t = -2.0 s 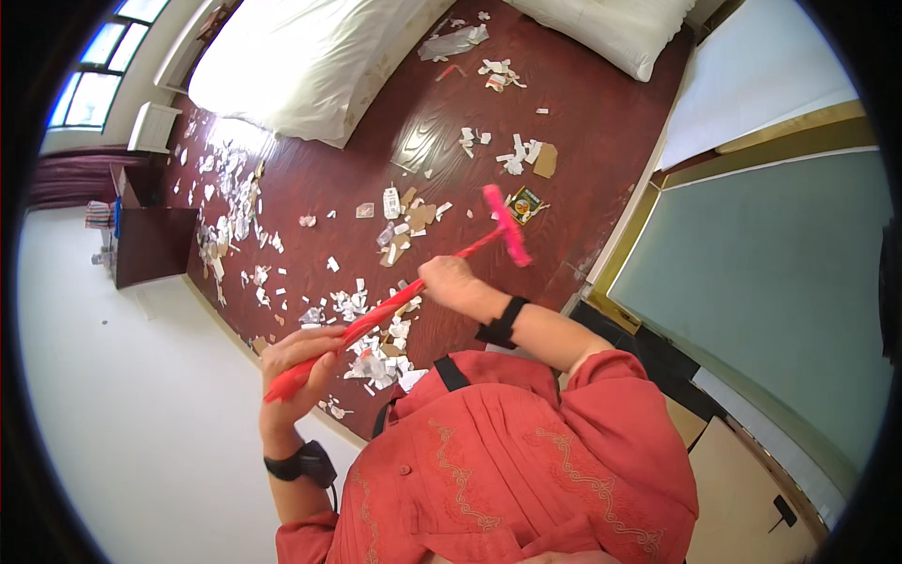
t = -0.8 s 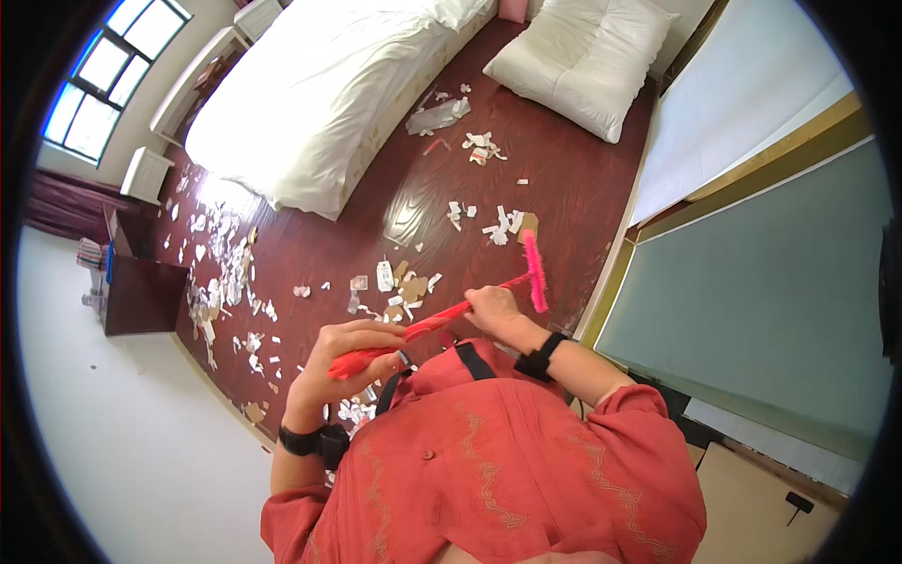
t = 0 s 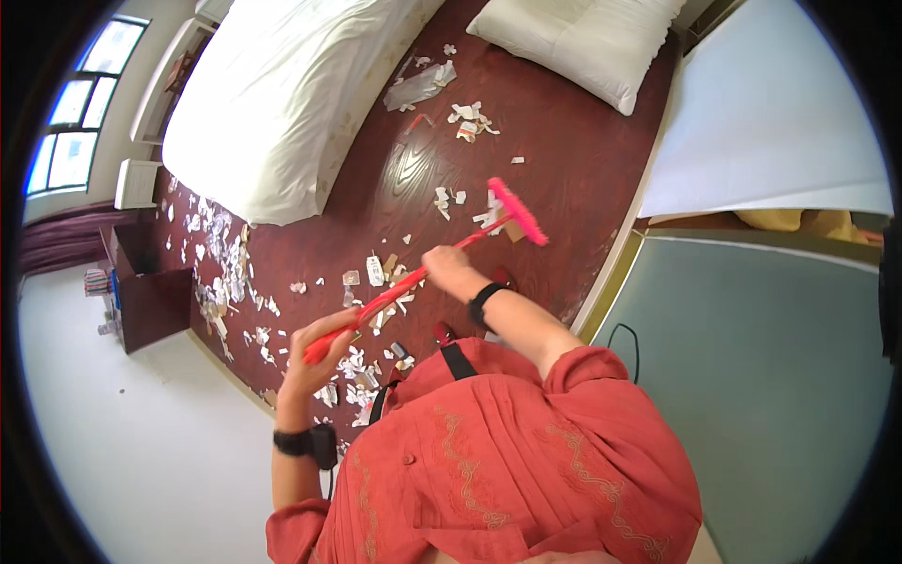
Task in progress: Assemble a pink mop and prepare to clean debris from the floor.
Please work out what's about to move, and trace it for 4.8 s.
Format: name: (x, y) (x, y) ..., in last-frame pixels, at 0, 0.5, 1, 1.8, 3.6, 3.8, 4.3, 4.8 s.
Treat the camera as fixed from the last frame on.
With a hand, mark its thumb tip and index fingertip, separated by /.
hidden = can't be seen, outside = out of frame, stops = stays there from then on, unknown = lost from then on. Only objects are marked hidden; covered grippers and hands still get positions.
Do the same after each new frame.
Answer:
pink broom with red handle: (411, 279) (420, 243) (408, 238) (420, 133) (328, 120) (344, 117) (330, 224) (354, 186)
clear plastic wrapper: (420, 86) (420, 86) (420, 86) (420, 86) (338, 123) (322, 151) (304, 184) (353, 255)
left hand: (349, 333)/(353, 317) (342, 316)/(347, 291) (346, 284)/(351, 264) (362, 147)/(369, 133) (279, 120)/(278, 110) (297, 137)/(295, 124) (307, 262)/(301, 250) (309, 231)/(306, 215)
right hand: (430, 270)/(433, 267) (431, 246)/(435, 244) (421, 236)/(423, 236) (455, 137)/(456, 138) (353, 152)/(357, 147) (370, 138)/(375, 135) (355, 226)/(358, 224) (392, 189)/(388, 182)

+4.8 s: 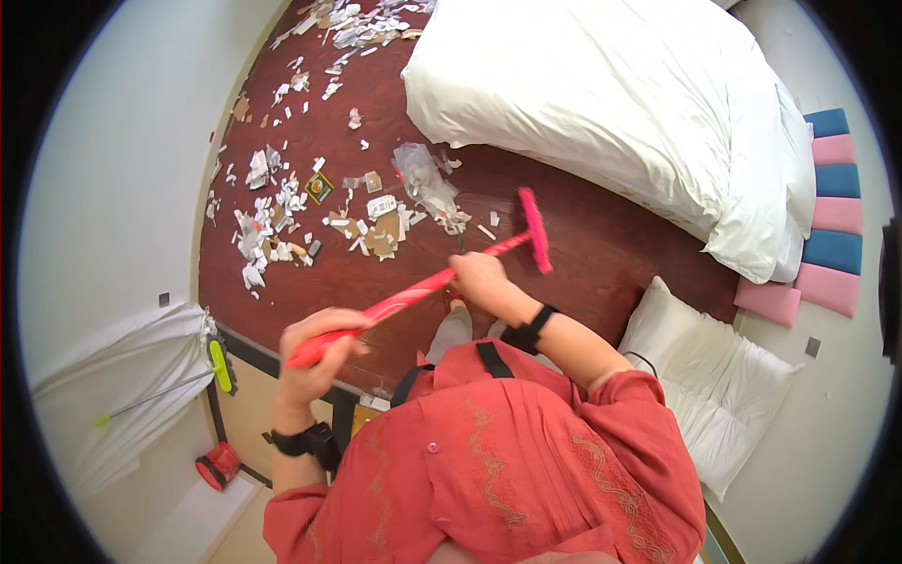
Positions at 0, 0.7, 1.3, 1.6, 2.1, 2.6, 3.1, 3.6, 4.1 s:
pink broom with red handle: (434, 283) (472, 300) (334, 264) (348, 281) (295, 261) (316, 232) (245, 322) (252, 386) (216, 374)
left hand: (350, 337)/(367, 323) (431, 320)/(442, 316) (259, 315)/(268, 298) (268, 302)/(277, 289) (225, 307)/(225, 289) (249, 261)/(255, 246) (224, 303)/(225, 290) (242, 375)/(243, 369) (235, 355)/(238, 358)
right hand: (451, 282)/(460, 272) (486, 297)/(496, 291) (365, 261)/(374, 252) (386, 283)/(394, 277) (339, 248)/(347, 242) (360, 224)/(365, 217) (271, 290)/(267, 282) (207, 361)/(186, 356) (198, 394)/(195, 385)

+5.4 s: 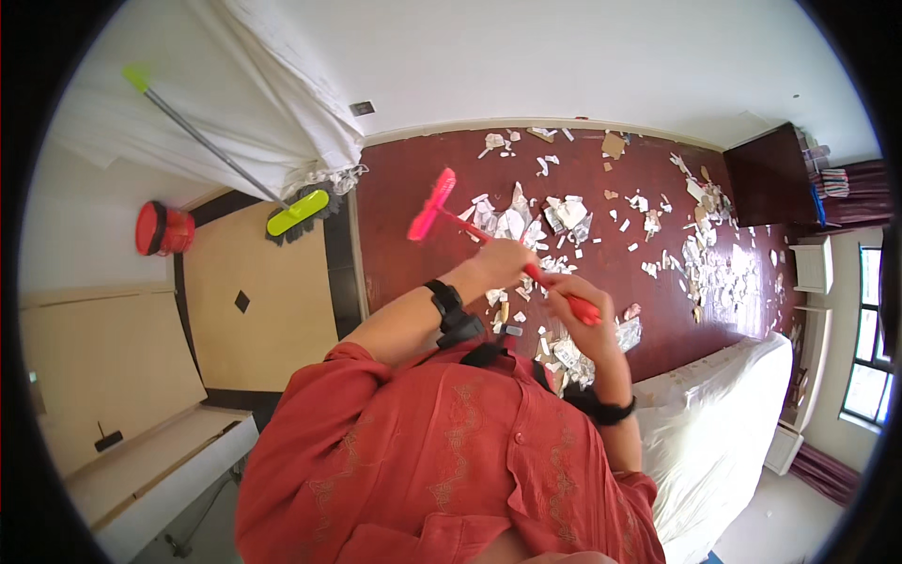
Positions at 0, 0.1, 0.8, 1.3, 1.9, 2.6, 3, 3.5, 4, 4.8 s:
pink broom with red handle: (479, 234) (473, 228) (528, 238) (475, 211) (534, 131) (558, 140) (583, 212) (565, 158) (607, 117) (664, 125)
left hand: (529, 280)/(526, 274) (517, 269)/(513, 264) (558, 301)/(558, 292) (471, 216)/(473, 213) (560, 181)/(561, 180) (557, 207)/(564, 203) (568, 274)/(579, 278) (558, 216)/(566, 215) (608, 173)/(611, 171) (659, 182)/(661, 180)
right hand: (551, 302)/(550, 299) (538, 286)/(536, 283) (581, 322)/(580, 320) (502, 223)/(498, 218) (607, 155)/(599, 157) (603, 187)/(603, 187) (595, 266)/(596, 267) (588, 223)/(589, 221) (645, 141)/(643, 145) (695, 135)/(695, 137)

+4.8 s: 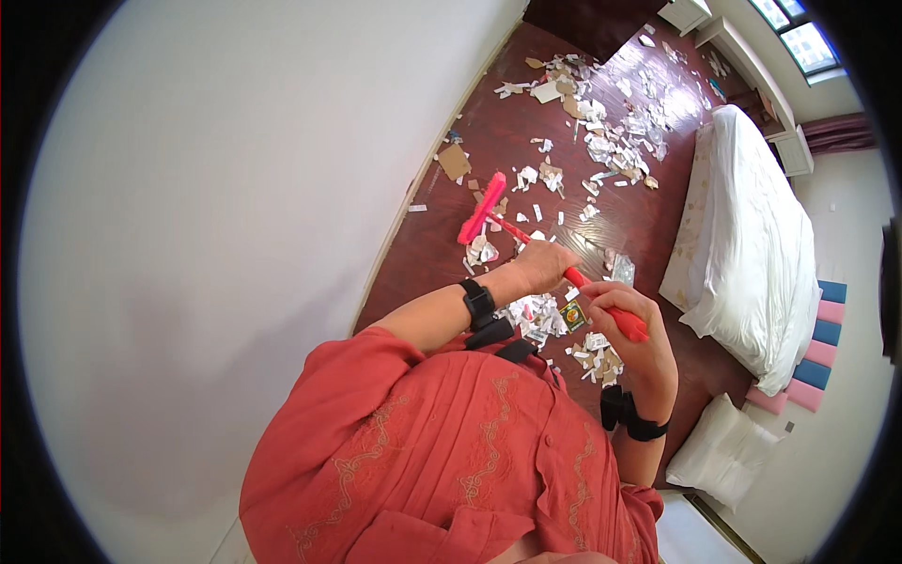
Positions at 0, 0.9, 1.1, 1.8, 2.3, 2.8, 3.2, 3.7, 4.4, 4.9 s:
pink broom with red handle: (524, 238) (518, 196) (497, 191) (487, 235) (514, 291) (481, 307) (476, 266) (531, 200) (530, 226) (503, 184)
square brown cardboard piece: (454, 162) (454, 162) (454, 162) (454, 162) (454, 162) (454, 162) (454, 162) (454, 162) (459, 222) (464, 232)
left hand: (567, 276)/(565, 269) (558, 230)/(566, 218) (542, 226)/(543, 217) (530, 257)/(533, 250) (565, 303)/(562, 301) (542, 313)/(538, 305) (524, 277)/(523, 271) (568, 231)/(573, 227) (584, 267)/(581, 260) (533, 220)/(533, 215)
right hand: (592, 314)/(593, 309) (579, 291)/(578, 291) (570, 285)/(569, 285) (562, 318)/(557, 317) (620, 372)/(611, 371) (603, 353)/(589, 349) (566, 307)/(555, 300) (589, 268)/(581, 262) (601, 271)/(592, 268) (524, 229)/(525, 223)

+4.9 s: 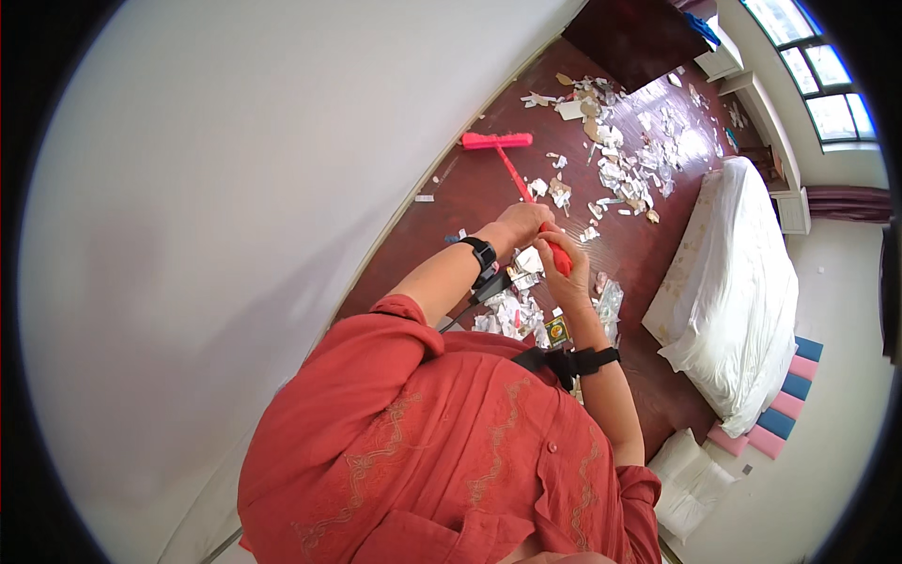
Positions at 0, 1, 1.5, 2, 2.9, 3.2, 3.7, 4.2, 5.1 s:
pink broom with red handle: (526, 195) (470, 310) (534, 331) (594, 303) (628, 138) (574, 94) (581, 79) (643, 60) (657, 77)
square brown cardboard piece: (466, 233) (472, 254) (472, 254) hidden hidden hidden hidden hidden hidden
left hand: (546, 234)/(546, 229) (529, 341)/(527, 329) (566, 348)/(567, 342) (596, 332)/(597, 324) (630, 188)/(634, 181) (589, 139)/(590, 136) (601, 116)/(600, 113) (643, 96)/(648, 93) (658, 111)/(668, 105)
right hand: (543, 243)/(544, 237) (561, 376)/(552, 366) (598, 379)/(596, 370) (628, 376)/(631, 367) (670, 169)/(670, 161) (640, 124)/(637, 122) (636, 96)/(630, 95) (693, 79)/(688, 76) (678, 99)/(678, 97)

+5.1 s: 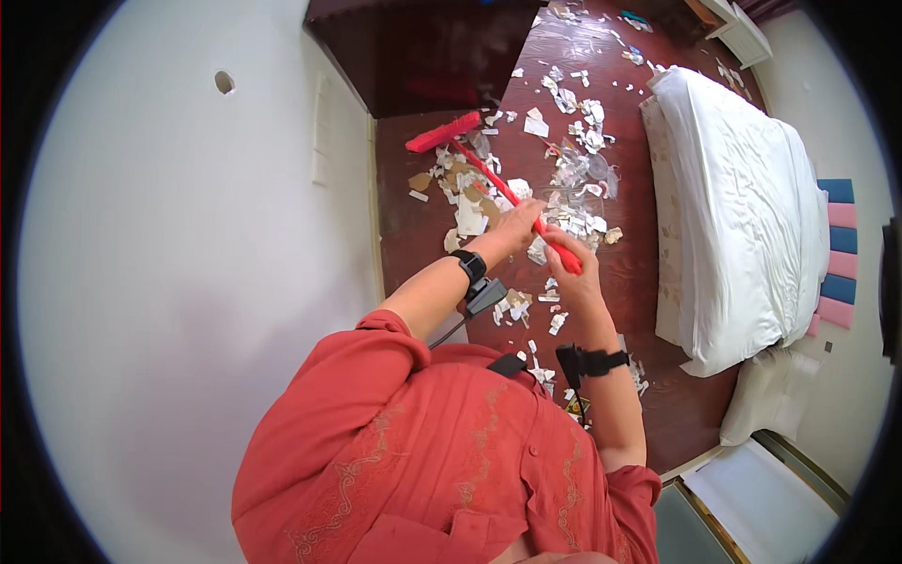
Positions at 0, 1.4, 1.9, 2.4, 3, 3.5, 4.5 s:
pink broom with red handle: (505, 190) (585, 349) (593, 362) (574, 375) (586, 369) (599, 334) (642, 120)
left hand: (538, 229)/(547, 202) (598, 361)/(592, 355) (601, 375)/(597, 365) (560, 363)/(559, 352) (606, 372)/(609, 358) (639, 357)/(643, 346) (682, 123)/(675, 117)
right hand: (550, 248)/(548, 237) (630, 448)/(631, 436) (623, 456)/(627, 443) (607, 406)/(606, 399) (633, 446)/(648, 426) (593, 351)/(612, 323) (634, 128)/(635, 114)

